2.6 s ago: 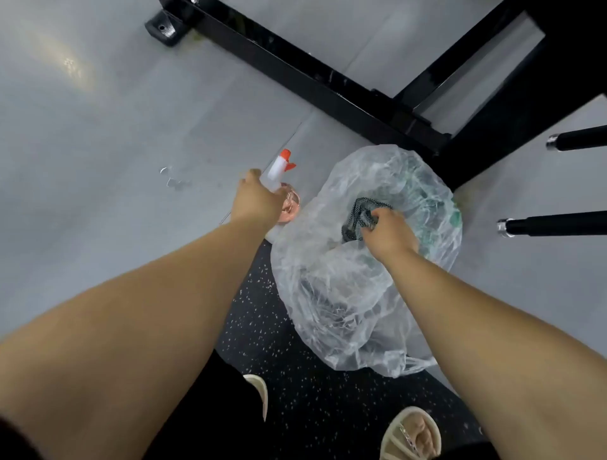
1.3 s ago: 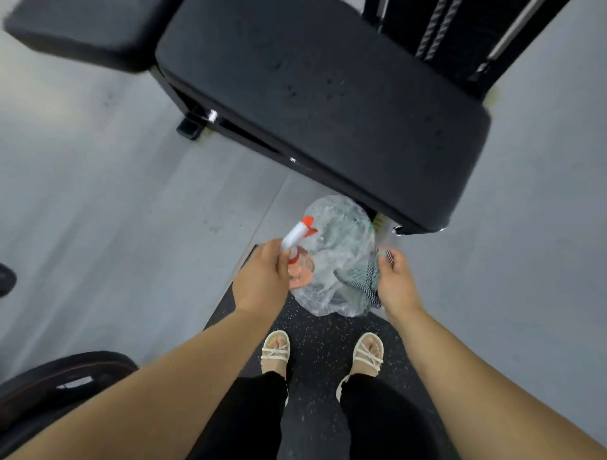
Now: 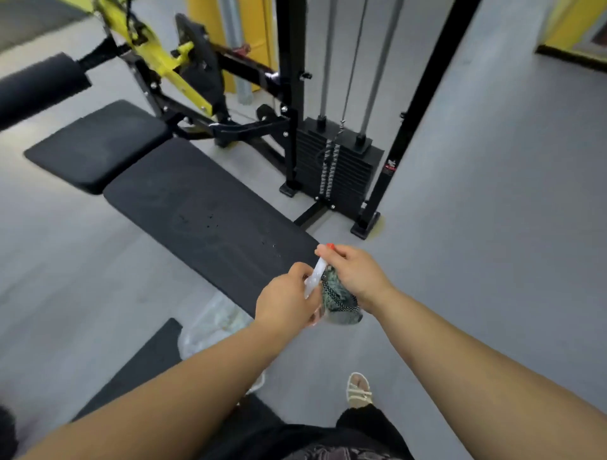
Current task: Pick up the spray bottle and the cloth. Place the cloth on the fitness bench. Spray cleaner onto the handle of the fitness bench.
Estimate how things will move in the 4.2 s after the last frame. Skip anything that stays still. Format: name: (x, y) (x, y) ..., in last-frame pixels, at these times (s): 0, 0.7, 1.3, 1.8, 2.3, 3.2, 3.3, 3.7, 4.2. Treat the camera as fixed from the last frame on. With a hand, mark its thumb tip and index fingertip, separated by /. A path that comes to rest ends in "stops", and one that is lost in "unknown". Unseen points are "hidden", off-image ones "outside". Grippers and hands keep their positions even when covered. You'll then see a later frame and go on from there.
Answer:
pink spray bottle with white and orange trigger: (315, 296) (334, 301) (319, 318) (321, 327) (327, 329) (327, 344) (329, 342) (327, 315) (331, 319)
green cloth with checkered trim: (340, 297) (356, 279) (291, 255) (285, 269) stops
left hand: (317, 282)/(310, 275) (326, 291)/(323, 293) (314, 313)/(309, 314) (317, 318)/(313, 317) (322, 316)/(320, 317) (283, 335)/(284, 318) (283, 335)/(284, 318) (283, 337)/(282, 316) (283, 336)/(284, 321)
right hand: (317, 244)/(314, 258) (323, 247)/(325, 253) (278, 247)/(271, 242) (293, 285)/(281, 274) (316, 330)/(302, 314) (310, 343)/(301, 334) (311, 336)/(302, 329) (306, 315)/(300, 313) (313, 323)/(306, 322)

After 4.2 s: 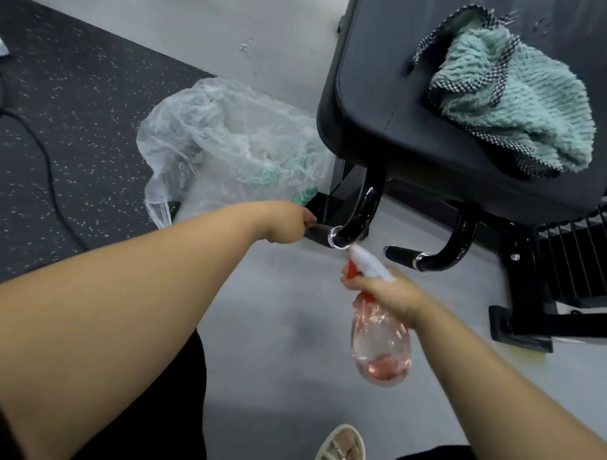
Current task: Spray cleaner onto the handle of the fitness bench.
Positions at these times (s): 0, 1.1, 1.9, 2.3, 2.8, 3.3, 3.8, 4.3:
pink spray bottle with white and orange trigger: (377, 325) (347, 359) (443, 352) (440, 342) (383, 343) (392, 352) (418, 322) (425, 332)
left hand: (290, 225)/(315, 223) (318, 274)/(337, 262) (386, 267)/(412, 245) (379, 267)/(411, 248) (402, 250)/(401, 253) (399, 261)/(411, 253) (393, 281)/(412, 250) (395, 282)/(415, 248)
right hand: (345, 284)/(340, 266) (355, 301)/(364, 280) (427, 293)/(430, 271) (412, 296)/(413, 284) (381, 292)/(385, 288) (391, 301)/(395, 299) (416, 290)/(434, 288) (420, 346)/(438, 316)

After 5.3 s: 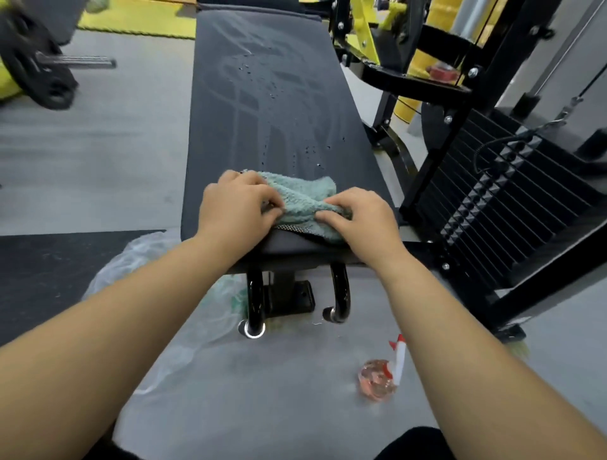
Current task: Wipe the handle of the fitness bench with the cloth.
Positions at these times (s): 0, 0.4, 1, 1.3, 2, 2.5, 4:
green cloth with checkered trim: (299, 204) (292, 265) (295, 353) (289, 346) (260, 348) (256, 332) (249, 328)
left hand: (281, 202)/(280, 195) (286, 211)/(274, 210) (262, 333)/(223, 344) (282, 316)/(282, 348) (259, 334)/(255, 332) (236, 336)/(234, 327) (239, 317)/(243, 315)
right hand: (318, 207)/(322, 202) (314, 237)/(317, 235) (322, 320)/(333, 321) (283, 310)/(292, 325) (283, 329)/(278, 319) (273, 322)/(273, 310) (231, 358)/(260, 317)

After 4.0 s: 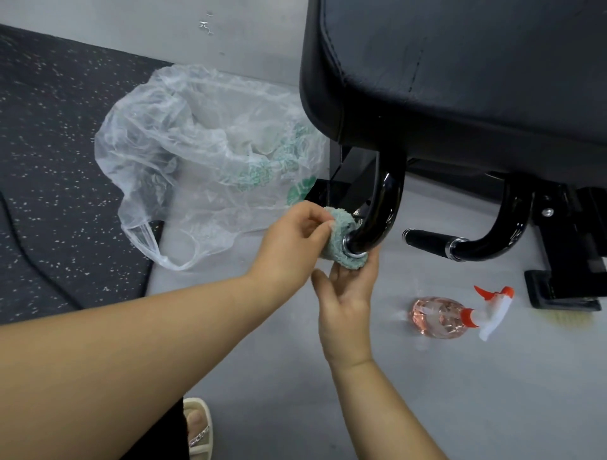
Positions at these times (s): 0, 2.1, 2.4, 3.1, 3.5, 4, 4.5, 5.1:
green cloth with checkered trim: (341, 239) (312, 220) (312, 222) (312, 227) (312, 229) (319, 251) (306, 220) (344, 243)
left hand: (331, 221)/(338, 220) (332, 213)/(336, 201) unknown
right hand: (310, 273)/(354, 227) (306, 242)/(303, 235) unknown

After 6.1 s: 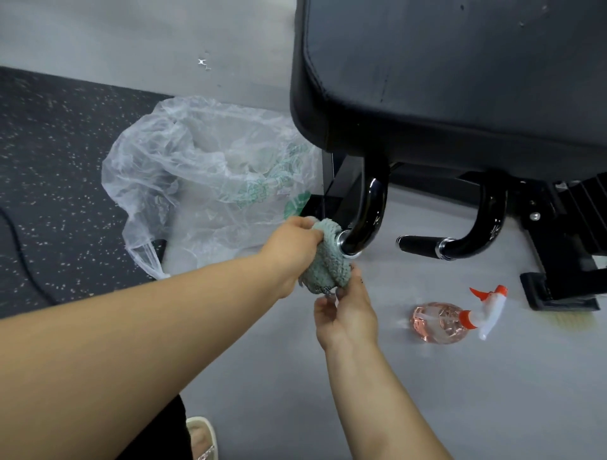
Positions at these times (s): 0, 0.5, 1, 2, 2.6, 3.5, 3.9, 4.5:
green cloth with checkered trim: (325, 258) (323, 240) (326, 255) (310, 255) (326, 266) (325, 262) (323, 265) (337, 252)
left hand: (319, 230)/(326, 226) (305, 250)/(310, 243) (318, 248)/(339, 222) (299, 241)/(326, 226) (314, 214)/(333, 221) (287, 253)/(314, 230) (298, 257)/(320, 233) (303, 252)/(320, 226)
right hand: (349, 266)/(343, 264) (359, 225)/(330, 221) (352, 216)/(331, 230) (313, 233)/(310, 229) (323, 216)/(306, 232) (362, 217)/(337, 220) (367, 223)/(338, 216) (321, 262)/(351, 227)

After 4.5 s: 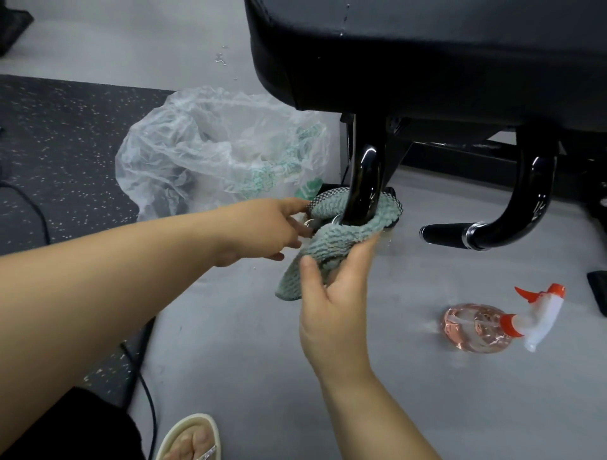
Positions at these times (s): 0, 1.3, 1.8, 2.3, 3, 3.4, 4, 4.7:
green cloth with checkered trim: (334, 239) (334, 217) (323, 190) (324, 199) (334, 235) (338, 253) (472, 245) (448, 249)
left hand: (301, 241)/(322, 212) (327, 259)/(336, 259) (331, 205)/(354, 201) (327, 206)/(357, 223) (320, 228)/(333, 223) (329, 256)/(344, 255) (466, 199)/(505, 218) (452, 212)/(473, 218)
right hand: (312, 250)/(353, 210) (300, 224)/(325, 201) (372, 217)/(335, 204) (343, 217)/(320, 215) (322, 219)/(314, 229) (357, 253)/(336, 254) (497, 218)/(456, 208) (468, 207)/(437, 213)

